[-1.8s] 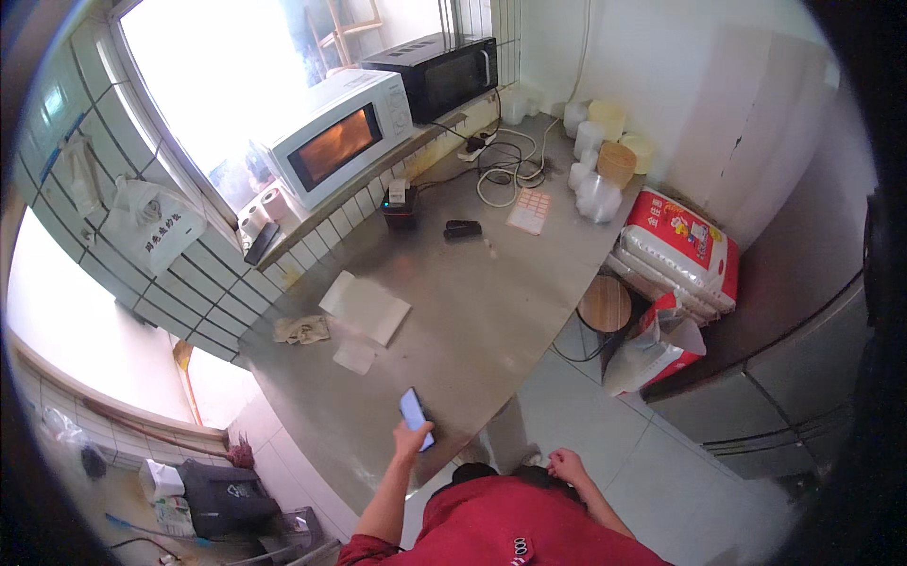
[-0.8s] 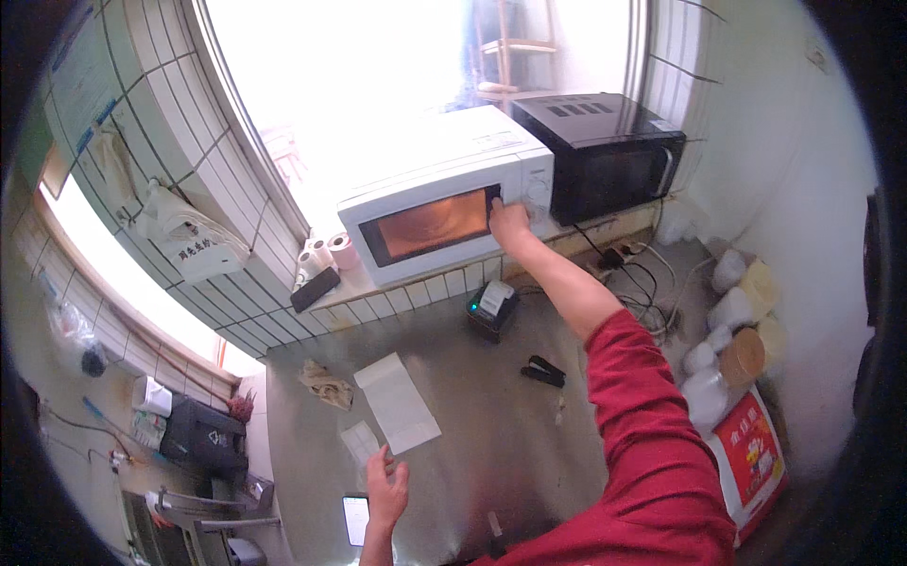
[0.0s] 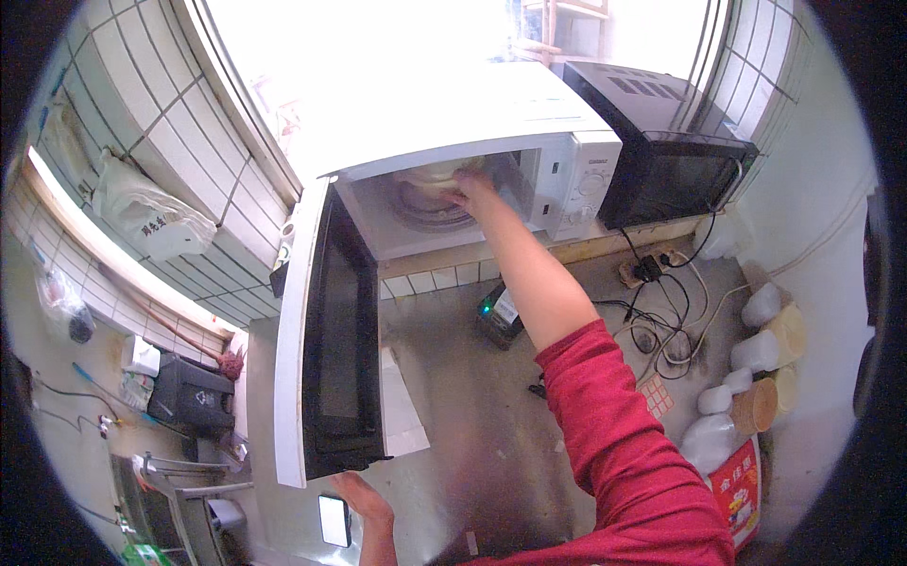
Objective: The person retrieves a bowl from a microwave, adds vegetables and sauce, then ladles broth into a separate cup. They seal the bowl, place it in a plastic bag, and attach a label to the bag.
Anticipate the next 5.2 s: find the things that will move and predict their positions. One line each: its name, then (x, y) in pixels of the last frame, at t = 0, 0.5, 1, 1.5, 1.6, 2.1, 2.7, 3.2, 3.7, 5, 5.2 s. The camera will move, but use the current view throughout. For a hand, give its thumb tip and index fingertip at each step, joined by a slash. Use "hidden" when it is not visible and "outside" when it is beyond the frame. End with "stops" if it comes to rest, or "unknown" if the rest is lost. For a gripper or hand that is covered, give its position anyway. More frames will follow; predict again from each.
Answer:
smartphone: (335, 519) (335, 519) (335, 519) (327, 517) (331, 508) (360, 503) outside outside hidden hidden hidden
beige takeaway bowl of food: (434, 184) (494, 436) (457, 511) (461, 517) (465, 516) outside outside outside hidden hidden hidden
round beige lid: (434, 171) (496, 421) (474, 521) (519, 444) (519, 444) (519, 444) (519, 444) hidden hidden hidden hidden
left hand: (339, 467)/(330, 456) (417, 476)/(413, 460) (453, 527)/(446, 525) (330, 516)/(295, 500) (346, 527)/(305, 506) (365, 517)/(368, 512) outside outside unknown
right hand: (452, 167)/(458, 170) (532, 442)/(531, 427) (511, 497)/(510, 493) (498, 506)/(501, 499) (501, 507)/(506, 499) outside outside outside unknown

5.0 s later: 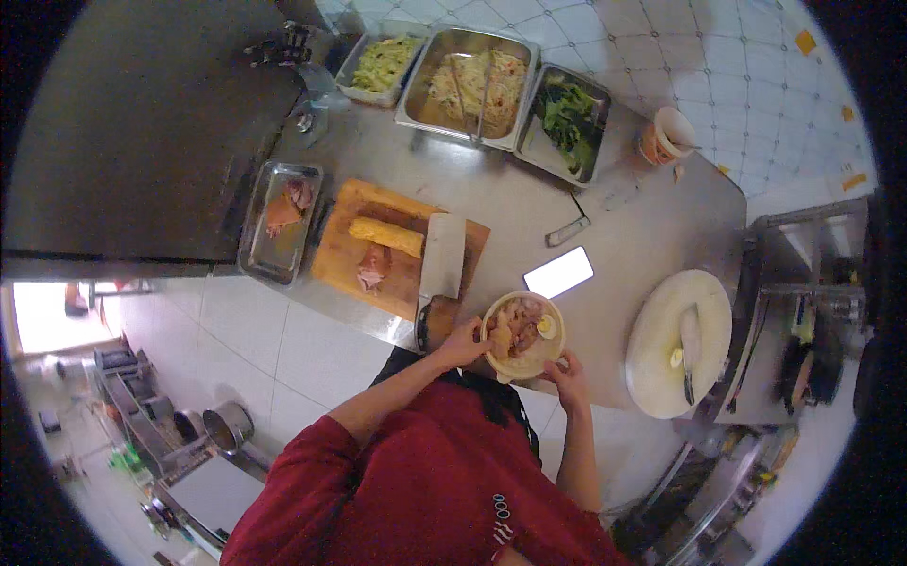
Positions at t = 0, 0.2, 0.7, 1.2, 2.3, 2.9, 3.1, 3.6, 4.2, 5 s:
beige takeaway bowl of food: (523, 334) (511, 306) (371, 155) (369, 144) (357, 135) stops
metal tongs: (471, 99) (471, 99) (474, 89) (393, 60) (390, 59) (355, 134) (357, 126) (453, 100) (448, 99) (368, 137)
left hand: (492, 342)/(484, 329) (478, 321)/(477, 309) (350, 181)/(349, 176) (350, 185)/(352, 182) (333, 177)/(338, 172) (323, 183)/(331, 177) (323, 186)/(330, 179) (328, 178)/(334, 172) stops
right hand: (545, 362)/(550, 351) (547, 336)/(553, 319) (486, 140)/(510, 126) (454, 94)/(468, 79) (461, 106)/(473, 102) (431, 171)/(434, 154) (441, 175)/(437, 149) (516, 157)/(527, 144) (501, 155)/(513, 144) (440, 198)/(444, 176)

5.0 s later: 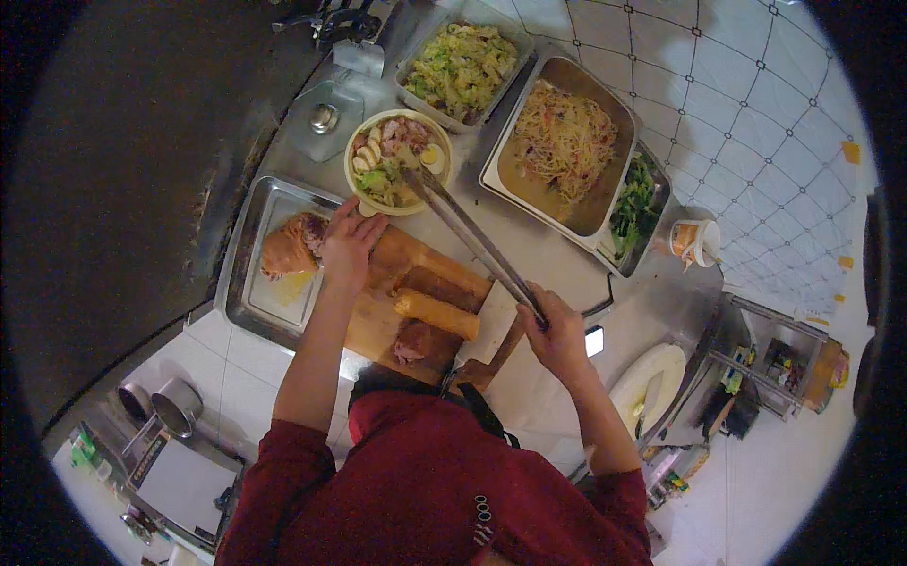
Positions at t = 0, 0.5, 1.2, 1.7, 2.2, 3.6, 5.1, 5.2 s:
beige takeaway bowl of food: (398, 161) (387, 162) (525, 289) (578, 281) stops
metal tongs: (472, 238) (591, 228) (647, 290) (639, 326) (652, 290) (621, 332) (619, 227) (619, 227)
paper cup of chili sauce: (693, 242) (693, 242) (693, 242) (693, 242) (693, 242) (693, 242) (698, 292) (694, 301)
metal sauce spoon: (711, 258) (711, 258) (711, 258) (711, 258) (711, 258) (711, 258) (686, 297) (679, 308)
left hand: (354, 216)/(356, 199) (366, 203)/(358, 189) (477, 316)/(472, 289) (540, 313)/(520, 290) (504, 342)/(500, 331) (501, 340)/(503, 333) (675, 290)/(670, 269) (670, 301)/(665, 279)
right hand: (524, 310)/(531, 284) (587, 315)/(600, 302) (640, 339)/(640, 332) (644, 384)/(646, 373) (650, 335)/(650, 326) (628, 391)/(627, 379) (701, 314)/(706, 307) (695, 324)/(700, 317)

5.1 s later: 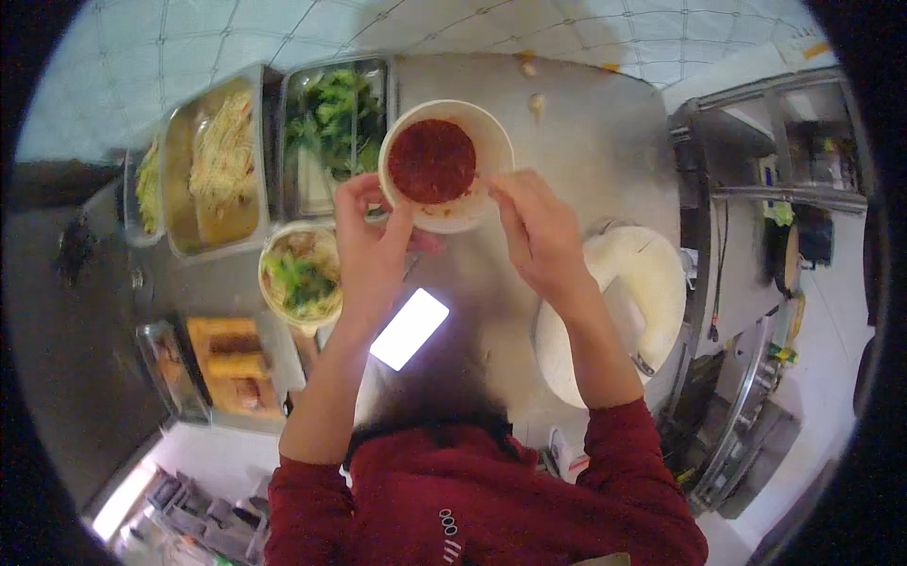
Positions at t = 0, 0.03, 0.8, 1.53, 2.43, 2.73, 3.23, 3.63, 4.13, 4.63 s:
smartphone: (410, 328) (410, 328) (410, 328) (410, 328) (410, 328) (410, 328) (410, 328) (405, 322) (438, 335) (437, 413)
beige takeaway bowl of food: (302, 273) (302, 273) (302, 273) (302, 273) (302, 273) (302, 273) (302, 273) (318, 268) (329, 255) (298, 427)
paper cup of chili sauce: (446, 166) (430, 192) (212, 374) (257, 376) (261, 346) (464, 194) (528, 179) stops
metal sauce spoon: (479, 178) (463, 210) (363, 318) (294, 373) (342, 328) (431, 272) (563, 190) (563, 190) (563, 190) hidden
left hand: (408, 197)/(385, 173) (395, 224)/(370, 198) (225, 401)/(214, 390) (266, 403)/(244, 388) (252, 376)/(233, 358) (421, 220)/(400, 197) (350, 305)/(352, 295) (296, 312)/(304, 303) (329, 300)/(324, 283) (297, 459)/(290, 437)
right hand: (507, 189)/(495, 172) (495, 220)/(480, 204) (401, 351)/(381, 341) (321, 395)/(305, 386) (406, 386)/(400, 360) (476, 358)/(487, 328) (415, 338)/(420, 329) (394, 315)/(449, 287) (438, 355)/(463, 315) (433, 425)/(453, 387)

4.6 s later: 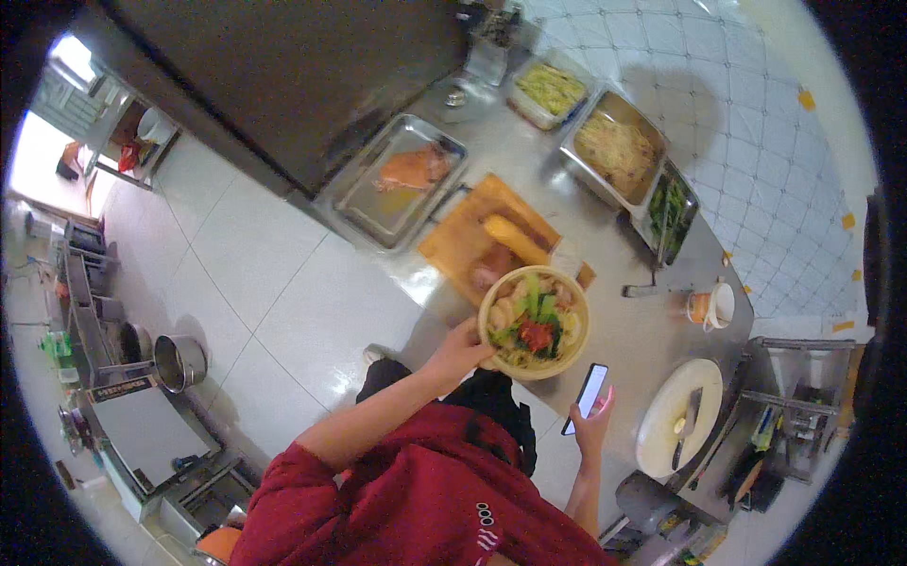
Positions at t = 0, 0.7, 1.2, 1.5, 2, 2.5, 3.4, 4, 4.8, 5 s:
smartphone: (585, 398) (237, 253) (166, 142) (191, 95) (199, 63) (190, 56) stops
beige takeaway bowl of food: (533, 323) (167, 300) (130, 219) (138, 143) (151, 116) (145, 102) stops
round beige lid: hidden (170, 60) (170, 60) (170, 60) (170, 60) (173, 58) (143, 83) (144, 101) stops
left hand: (494, 348)/(496, 326) (158, 323)/(159, 316) (124, 233)/(123, 233) (129, 152)/(130, 153) (148, 117)/(147, 121) (133, 85)/(128, 84) (146, 97)/(148, 97) (144, 116)/(144, 122) stops
right hand: (569, 407)/(609, 385) (244, 271)/(254, 223) (174, 155)/(178, 128) (192, 105)/(201, 82) (199, 72)/(199, 62) (183, 64)/(184, 62) (162, 74)/(164, 74) (160, 96)/(165, 95) (157, 96)/(161, 93) (153, 93)/(152, 86)

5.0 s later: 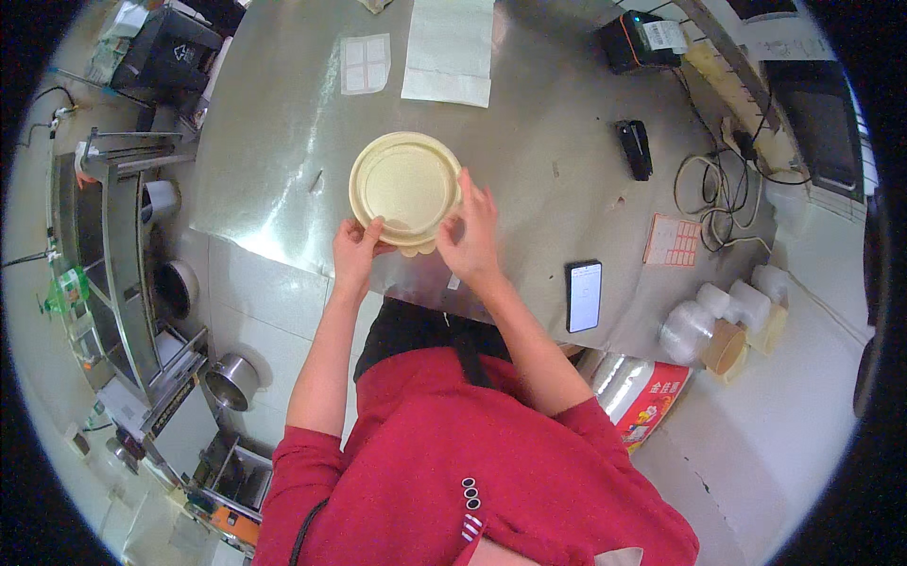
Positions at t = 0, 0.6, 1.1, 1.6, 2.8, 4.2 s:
round beige lid: (407, 188) (404, 190) (405, 189) (406, 191) (413, 212) (413, 212)
left hand: (377, 218)/(373, 221) (376, 218)/(374, 217) (364, 213)/(365, 217) (360, 214)/(363, 215) (311, 129)/(318, 128) (234, 236)/(234, 190)
right hand: (448, 218)/(469, 176) (473, 174)/(499, 134) (432, 153)/(423, 146) (520, 112)/(527, 114) unknown

